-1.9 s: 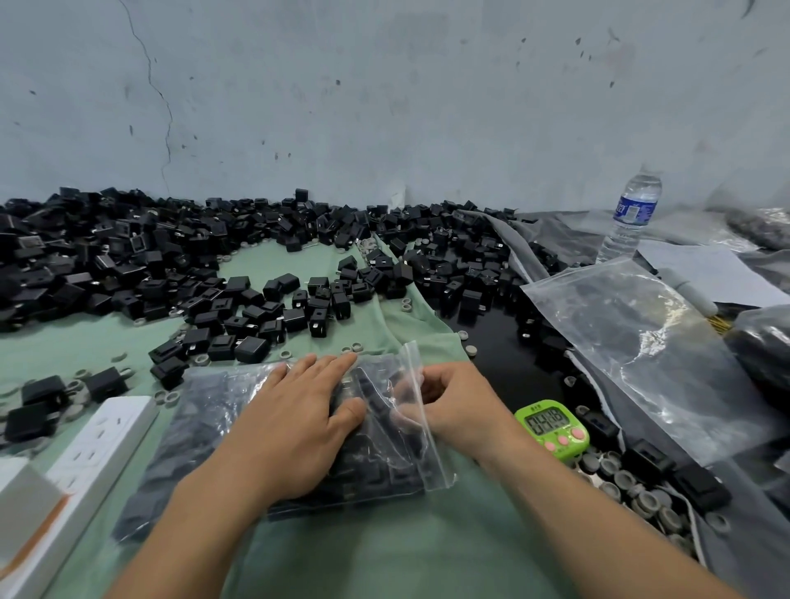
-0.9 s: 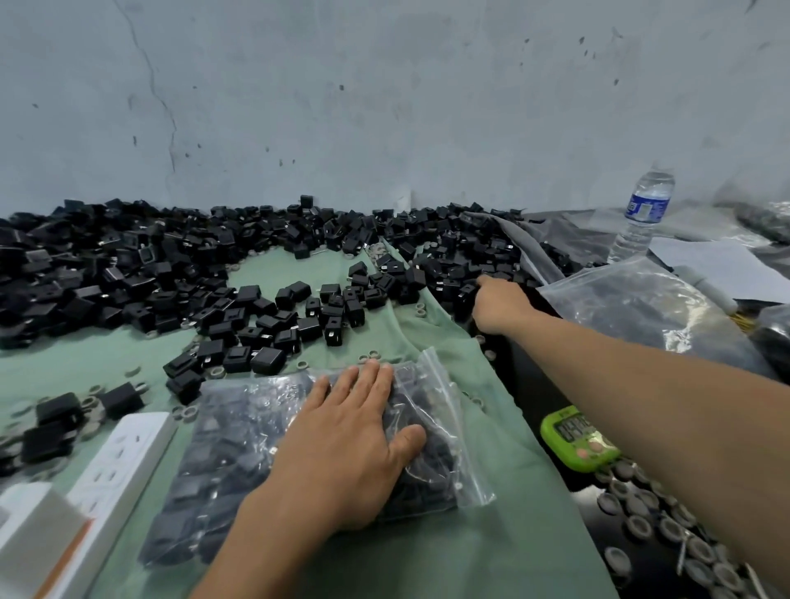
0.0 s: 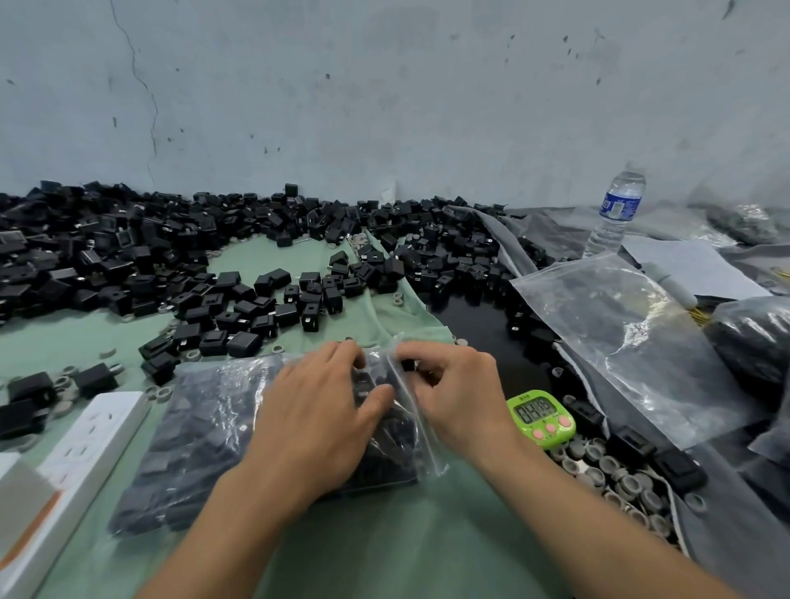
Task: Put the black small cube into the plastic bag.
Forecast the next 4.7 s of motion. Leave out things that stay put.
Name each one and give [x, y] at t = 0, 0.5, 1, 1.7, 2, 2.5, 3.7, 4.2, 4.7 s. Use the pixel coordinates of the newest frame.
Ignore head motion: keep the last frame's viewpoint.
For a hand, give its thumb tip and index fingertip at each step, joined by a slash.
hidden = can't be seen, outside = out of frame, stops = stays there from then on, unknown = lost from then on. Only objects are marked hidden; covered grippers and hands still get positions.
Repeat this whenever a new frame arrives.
clear zip bag filled with black cubes: [278, 435] [276, 436] [271, 437] [275, 436] [276, 435] [279, 436] [288, 439] [315, 435] [319, 423]
left hand: [396, 378]/[373, 367] [405, 382]/[386, 403] [378, 379]/[368, 410] [400, 373]/[403, 401] [403, 374]/[407, 400] [367, 351]/[376, 354] [387, 337]/[393, 334] [398, 358]/[401, 357] [389, 323]/[386, 324]
right hand: [406, 374]/[390, 353] [408, 390]/[408, 372] [407, 380]/[405, 356] [390, 410]/[384, 388] [396, 411]/[382, 387] [387, 394]/[383, 390] [409, 357]/[412, 373] [399, 379]/[432, 396] [401, 381]/[415, 398]

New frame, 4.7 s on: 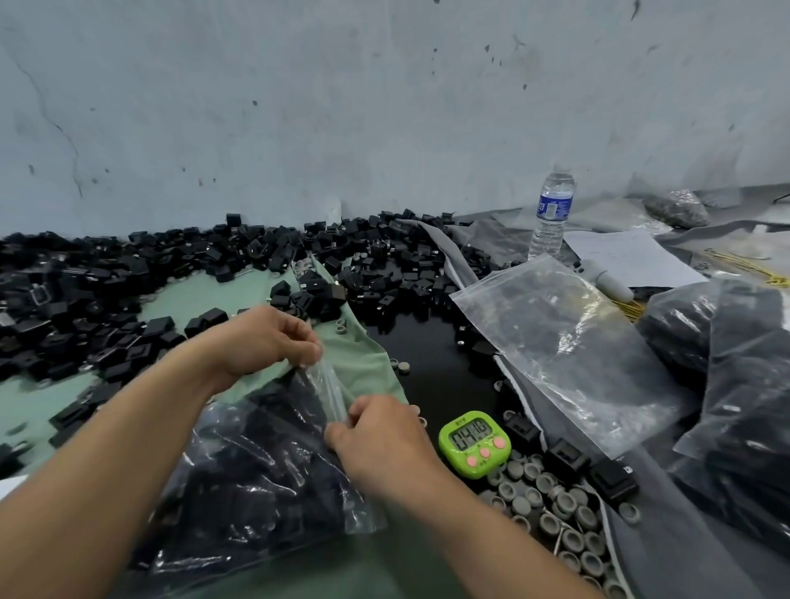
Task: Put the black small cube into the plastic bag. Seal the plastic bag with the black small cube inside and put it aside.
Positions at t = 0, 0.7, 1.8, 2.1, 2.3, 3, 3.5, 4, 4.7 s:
clear zip bag filled with black cubes: [241, 482] [188, 387] [203, 439] [212, 430] [210, 429] [217, 425] [215, 430] [229, 431] [230, 423]
left hand: [318, 359]/[314, 361] outside outside outside outside/[5, 286] outside/[28, 284] [167, 212]/[161, 142] [339, 233]/[334, 238] [321, 240]/[312, 236]
right hand: [328, 423]/[346, 438] [231, 164]/[229, 194] [346, 250]/[345, 259] [347, 239]/[350, 258] [348, 237]/[353, 258] [343, 245]/[340, 247] [337, 242]/[338, 250] [338, 233]/[341, 251] [339, 241]/[338, 249]

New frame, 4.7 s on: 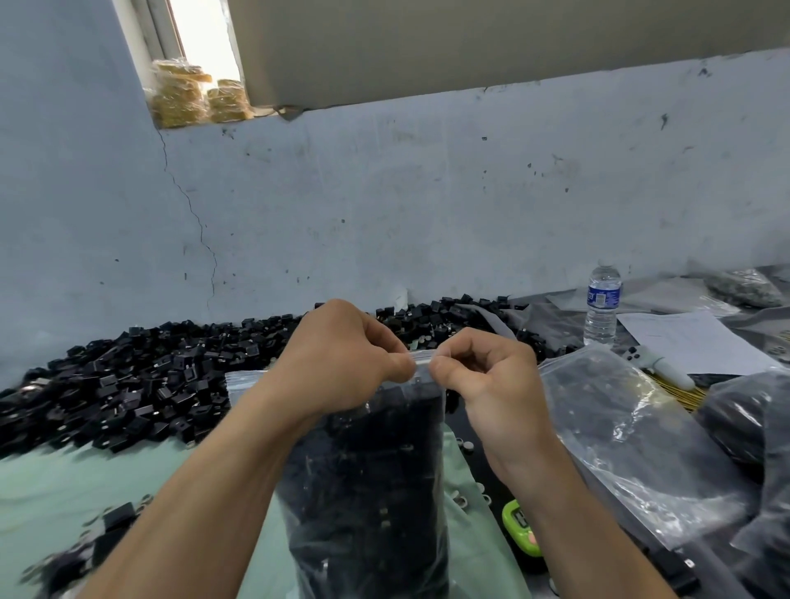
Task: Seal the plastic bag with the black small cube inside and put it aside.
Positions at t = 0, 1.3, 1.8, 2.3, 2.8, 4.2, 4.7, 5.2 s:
clear zip bag filled with black cubes: [365, 482] [363, 484] [370, 486] [376, 482] [380, 481] [395, 545] [643, 493] outside
left hand: [416, 362]/[413, 363] [370, 379]/[364, 377] [337, 378]/[330, 377] [279, 379]/[274, 382] [273, 384]/[275, 380] [365, 524]/[367, 514] [682, 429]/[668, 430] outside/[787, 432]
right hand: [428, 362]/[429, 370] [390, 374]/[393, 376] [401, 371]/[409, 374] [408, 373]/[410, 377] [397, 471]/[388, 446] [414, 491]/[404, 483] [766, 427]/[745, 421] outside

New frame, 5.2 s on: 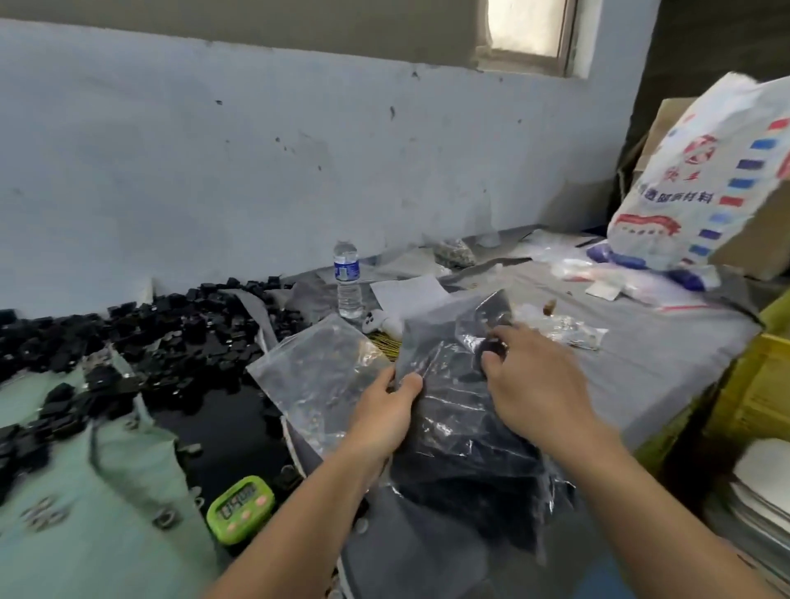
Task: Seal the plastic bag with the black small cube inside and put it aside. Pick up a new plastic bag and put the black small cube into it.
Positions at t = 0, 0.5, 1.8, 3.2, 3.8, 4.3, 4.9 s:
clear empty zip bag: [318, 380] [313, 373] outside outside outside stops
bunch of black charger cubes: hidden hidden outside outside outside outside [60, 483]
left hand: [416, 368]/[418, 370] [252, 447]/[261, 427] outside outside outside outside [25, 429]/[11, 422]
right hand: [490, 350]/[490, 335] [300, 417]/[307, 395] outside outside [49, 541]/[86, 524] [177, 362]/[217, 348] [161, 397]/[162, 392]

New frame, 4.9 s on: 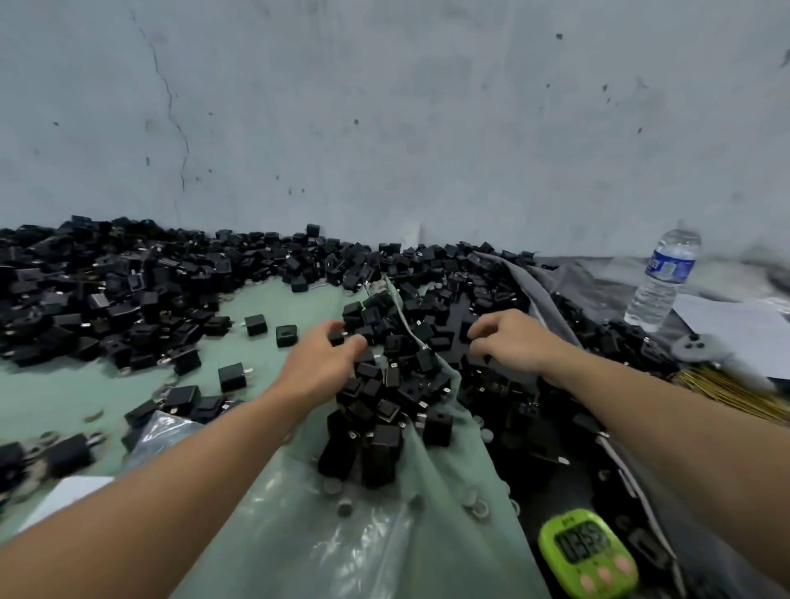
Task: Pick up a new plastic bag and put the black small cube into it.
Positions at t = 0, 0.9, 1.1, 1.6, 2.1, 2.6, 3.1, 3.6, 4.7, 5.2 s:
clear empty zip bag: [296, 519] [296, 519] [296, 519] [218, 578] [248, 573] [306, 490] [329, 524] [391, 527] [416, 539] [416, 540]
small black charger cube: hidden [396, 497] [396, 497] [392, 497] [441, 459] [406, 491] [371, 523] [337, 554] [265, 567] [235, 521]
bunch of black charger cubes: [377, 395] [397, 395] [405, 403] [397, 406] stops
left hand: [365, 332]/[346, 319] [399, 350]/[395, 336] [392, 373]/[387, 347] outside [379, 518]/[387, 507] [434, 542]/[462, 532] [452, 574]/[515, 568] [242, 503]/[240, 450] [216, 561]/[231, 457] [179, 561]/[228, 471]
right hand: [467, 347]/[464, 342] [438, 337]/[426, 353] [448, 360]/[430, 358] [404, 533]/[383, 509] [453, 468]/[431, 466] outside unknown

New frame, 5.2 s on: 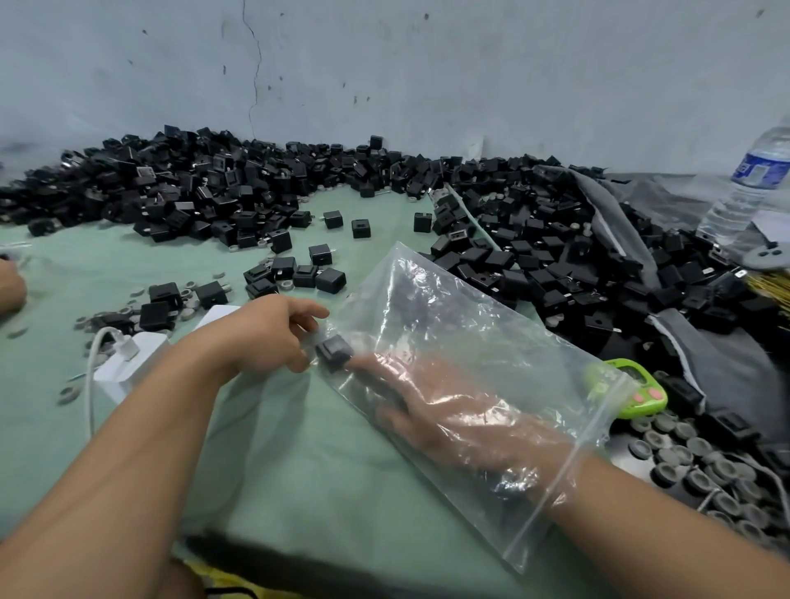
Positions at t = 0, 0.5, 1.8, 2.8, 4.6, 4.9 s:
clear empty zip bag: [469, 395] [448, 377] [448, 373] [400, 359] [421, 350] [450, 370]
small black charger cube: [333, 352] [308, 359] hidden hidden [310, 352] hidden
small black charger cube: hidden hidden hidden [492, 292] hidden [382, 382]
left hand: [300, 365]/[328, 315] [290, 346]/[327, 353] [306, 356]/[328, 363] [282, 340]/[302, 300] [539, 365]/[553, 351] [357, 297]/[366, 290]
right hand: [364, 398]/[343, 371] [360, 399]/[325, 353] [399, 373]/[366, 348] [526, 314]/[491, 268] unknown

